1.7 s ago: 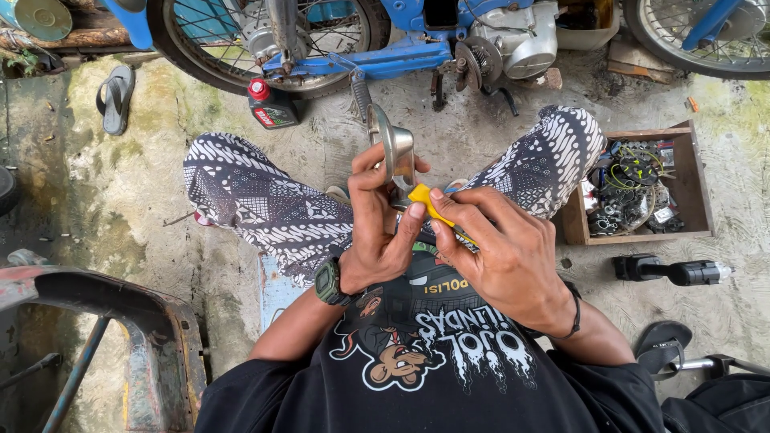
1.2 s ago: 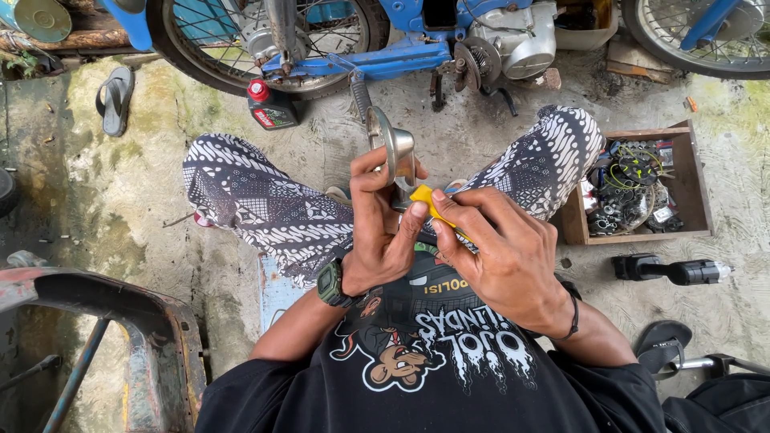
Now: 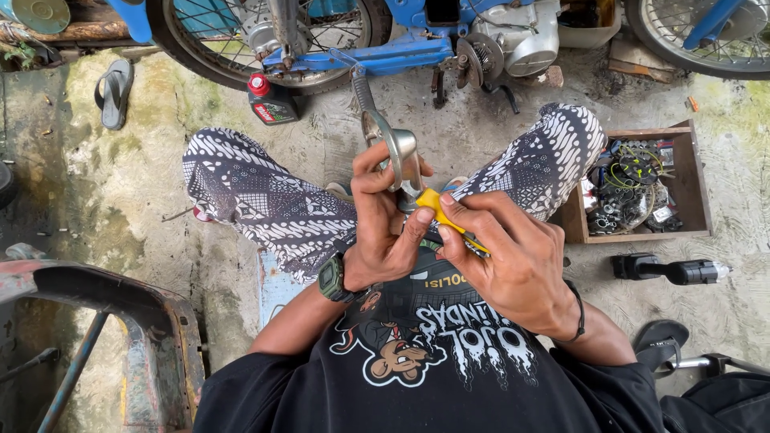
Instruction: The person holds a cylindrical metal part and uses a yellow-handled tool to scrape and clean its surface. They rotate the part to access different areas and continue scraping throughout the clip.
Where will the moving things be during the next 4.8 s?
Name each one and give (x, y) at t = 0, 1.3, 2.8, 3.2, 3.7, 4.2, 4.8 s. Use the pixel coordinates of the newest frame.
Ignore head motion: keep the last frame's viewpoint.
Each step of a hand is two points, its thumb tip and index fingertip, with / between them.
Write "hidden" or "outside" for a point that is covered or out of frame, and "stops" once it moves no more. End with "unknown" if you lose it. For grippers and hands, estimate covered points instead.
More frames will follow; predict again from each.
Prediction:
silver metal lamp housing with stem: (402, 160) (403, 149) stops
yellow utility knife: (445, 214) (473, 175) (467, 175) (468, 174) (470, 170) (469, 169) (462, 178)
left hand: (425, 209)/(395, 180) (415, 182)/(398, 150) (399, 180)/(405, 160) (400, 182)/(404, 163) (401, 181)/(407, 164) (400, 179)/(405, 163) (396, 176)/(402, 162)
right hand: (444, 227)/(445, 205) (469, 175)/(469, 150) (432, 175)/(452, 182) (433, 172)/(458, 188) (436, 166)/(464, 183) (433, 169)/(460, 184) (430, 170)/(456, 186)

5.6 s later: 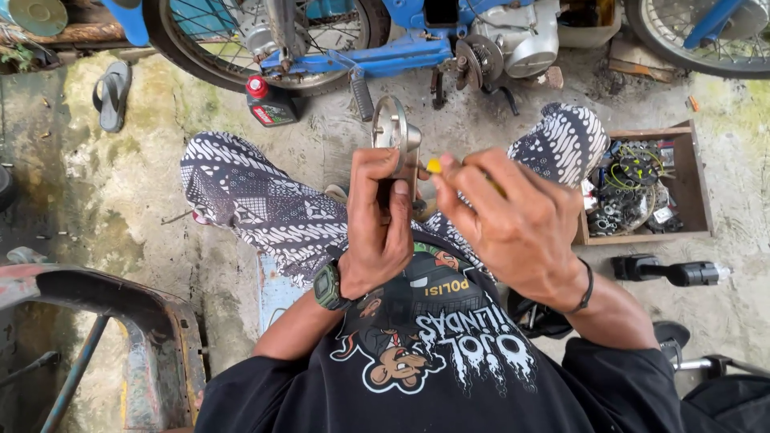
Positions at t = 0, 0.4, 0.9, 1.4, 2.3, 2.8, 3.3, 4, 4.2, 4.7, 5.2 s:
silver metal lamp housing with stem: (402, 149) (402, 148) (404, 147) (400, 140) (396, 119) (397, 82) (413, 106) (412, 74) (405, 72) (392, 77) (391, 87)
yellow utility knife: (464, 172) (465, 169) (459, 176) (462, 157) (480, 99) (450, 83) (471, 93) (455, 126) (464, 112) (470, 95) (446, 124)
left hand: (395, 184)/(400, 169) (395, 181)/(401, 164) (396, 180)/(402, 163) (392, 174)/(403, 161) (389, 131)/(394, 103) (384, 88)/(383, 79) (370, 91)/(390, 74) (379, 74)/(413, 47) (388, 74)/(413, 48) (366, 63)/(406, 77) (378, 80)/(373, 95)
right hand: (430, 171)/(458, 189) (429, 172)/(458, 186) (428, 177)/(454, 195) (428, 159)/(454, 170) (463, 102)/(460, 76) (432, 78)/(433, 63) (446, 93)/(452, 94) (438, 121)/(430, 129) (461, 103)/(453, 91) (447, 107)/(454, 77) (418, 125)/(442, 116)

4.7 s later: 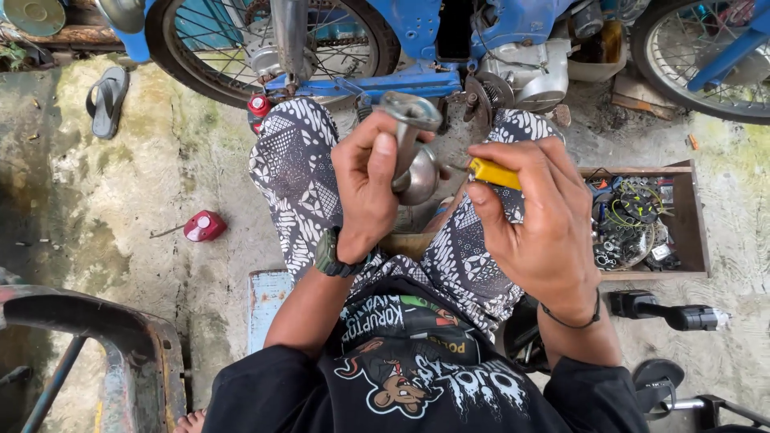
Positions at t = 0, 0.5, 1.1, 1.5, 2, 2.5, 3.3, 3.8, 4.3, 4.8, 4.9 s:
silver metal lamp housing with stem: (410, 147) (413, 168) (409, 149) (407, 142) (380, 134) (372, 135) (383, 139) (401, 138) (413, 163) (409, 182) (410, 186)
yellow utility knife: (496, 176) (468, 203) (458, 184) (465, 164) (447, 158) (438, 156) (445, 156) (464, 156) (488, 182) (460, 183) (460, 183)
left hand: (385, 138)/(425, 143) (400, 166)/(390, 170) (384, 149)/(377, 165) (385, 143)/(377, 161) (354, 133)/(349, 155) (347, 154)/(348, 152) (359, 152)/(355, 156) (378, 121)/(379, 140) (399, 144)/(415, 142) (396, 156)/(410, 172) (394, 157)/(410, 175)
right hand: (471, 189)/(478, 151) (438, 203)/(463, 192) (428, 171)/(453, 182) (423, 151)/(454, 165) (403, 147)/(423, 155) (386, 149)/(420, 160) (400, 146)/(420, 157) (438, 144)/(447, 146) (484, 166)/(476, 154) (441, 181)/(448, 165) (443, 178)/(451, 164)

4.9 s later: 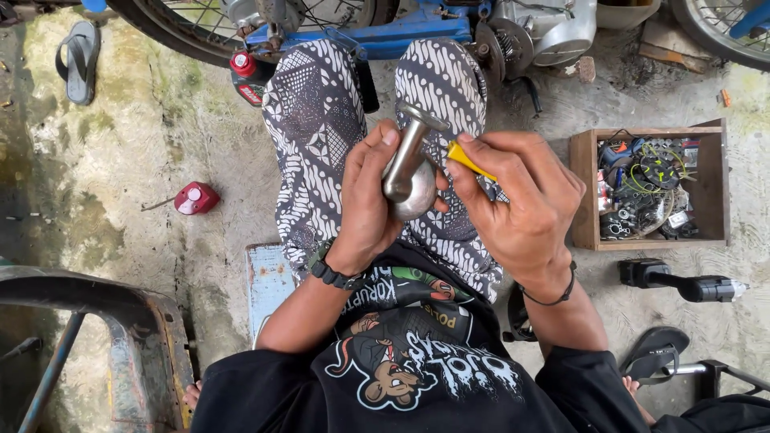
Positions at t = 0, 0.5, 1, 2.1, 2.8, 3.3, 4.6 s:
silver metal lamp housing with stem: (410, 166) (405, 193) (408, 192) (404, 183) (404, 183) (407, 188) (465, 108)
yellow utility knife: (472, 162) (455, 199) (457, 199) (468, 179) (475, 178) (471, 199) (546, 102)
left hand: (391, 130)/(410, 152) (391, 159)/(407, 173) (392, 158)/(403, 171) (388, 152)/(407, 160) (384, 153)/(411, 154) (391, 160)/(394, 181) (461, 86)/(451, 105)
right hand: (451, 157)/(460, 140) (435, 205)/(456, 188) (436, 207)/(459, 191) (425, 191)/(453, 183) (426, 181)/(459, 181) (419, 200)/(440, 202) (500, 113)/(523, 123)

